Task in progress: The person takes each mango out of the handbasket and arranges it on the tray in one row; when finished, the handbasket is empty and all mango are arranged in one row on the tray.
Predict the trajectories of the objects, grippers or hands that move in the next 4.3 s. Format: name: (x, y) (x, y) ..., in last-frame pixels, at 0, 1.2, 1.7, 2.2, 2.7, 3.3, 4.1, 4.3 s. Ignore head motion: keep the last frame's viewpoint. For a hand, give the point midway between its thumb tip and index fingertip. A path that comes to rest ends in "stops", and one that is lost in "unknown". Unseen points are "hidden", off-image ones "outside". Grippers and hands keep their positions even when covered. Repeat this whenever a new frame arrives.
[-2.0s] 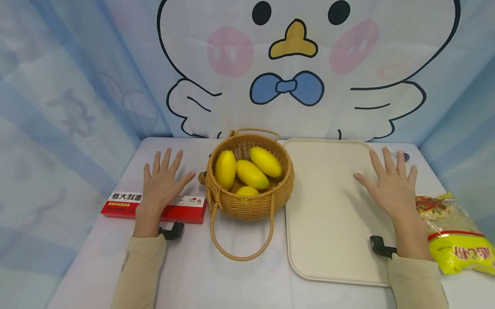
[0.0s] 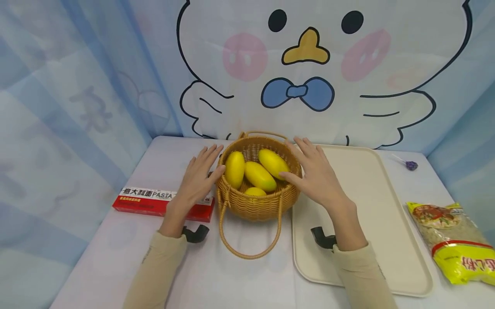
yellow mango: (255, 192) (255, 192) (251, 193) (253, 193) (253, 192) (250, 190) (260, 170) (267, 161)
right hand: (284, 158) (246, 187) (245, 194) (251, 193) (250, 195) (249, 191) (264, 168) (272, 160)

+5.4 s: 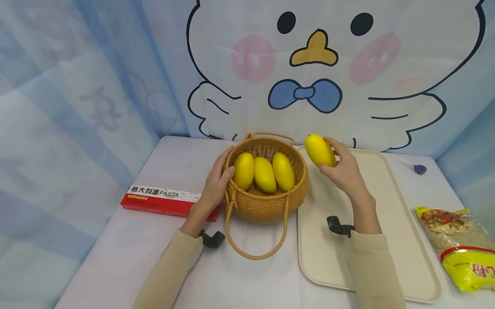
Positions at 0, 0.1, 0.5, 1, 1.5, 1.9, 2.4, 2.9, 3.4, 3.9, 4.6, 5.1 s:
yellow mango: (319, 151) (322, 152) (321, 160) (317, 161) (315, 158) (315, 159) (310, 158) stops
right hand: (323, 152) (324, 153) (324, 161) (319, 162) (316, 157) (316, 157) (321, 153) (312, 146) (295, 146) (274, 157) (270, 162) (271, 164)

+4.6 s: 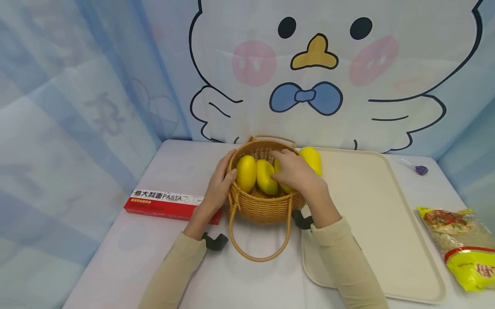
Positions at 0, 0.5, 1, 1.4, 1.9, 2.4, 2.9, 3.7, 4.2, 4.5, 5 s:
yellow mango: (282, 174) (282, 176) (279, 177) (278, 178) (276, 177) (273, 166) (269, 159) (274, 150) (281, 148) (293, 147) (324, 144)
right hand: (273, 164) (273, 166) (273, 171) (273, 177) (273, 175) (269, 163) (267, 157) (275, 145) (283, 144) (296, 143) (330, 140)

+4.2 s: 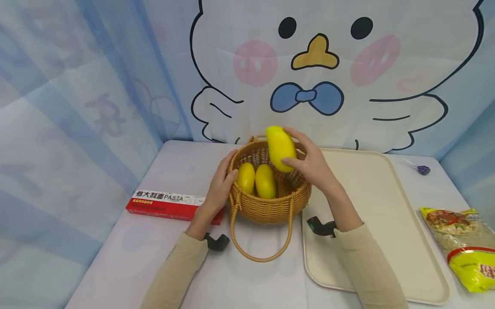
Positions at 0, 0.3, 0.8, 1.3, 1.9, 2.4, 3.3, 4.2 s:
yellow mango: (282, 149) (294, 147) (326, 144) (339, 152) (337, 163) stops
right hand: (284, 144) (297, 143) (331, 139) (342, 145) (341, 154) (339, 159) (339, 159) (341, 149)

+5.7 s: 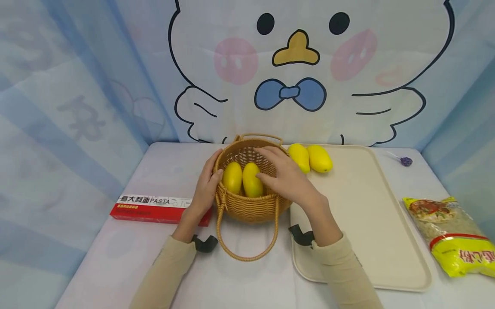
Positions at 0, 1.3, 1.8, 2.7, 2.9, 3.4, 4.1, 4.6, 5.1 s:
yellow mango: (252, 179) (251, 180) (251, 180) (253, 177) (252, 174) (249, 167) (248, 158) (252, 149) (262, 142)
right hand: (258, 162) (249, 175) (251, 176) (250, 173) (250, 170) (247, 165) (246, 155) (252, 145) (266, 137)

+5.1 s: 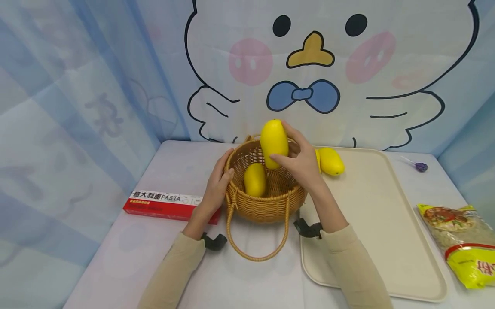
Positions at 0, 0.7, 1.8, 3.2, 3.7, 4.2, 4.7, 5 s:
yellow mango: (275, 143) (309, 140) (346, 150) (353, 166) (352, 166) (353, 162) stops
right hand: (278, 138) (314, 136) (350, 144) (358, 159) (356, 163) (359, 160) (362, 161) (366, 158)

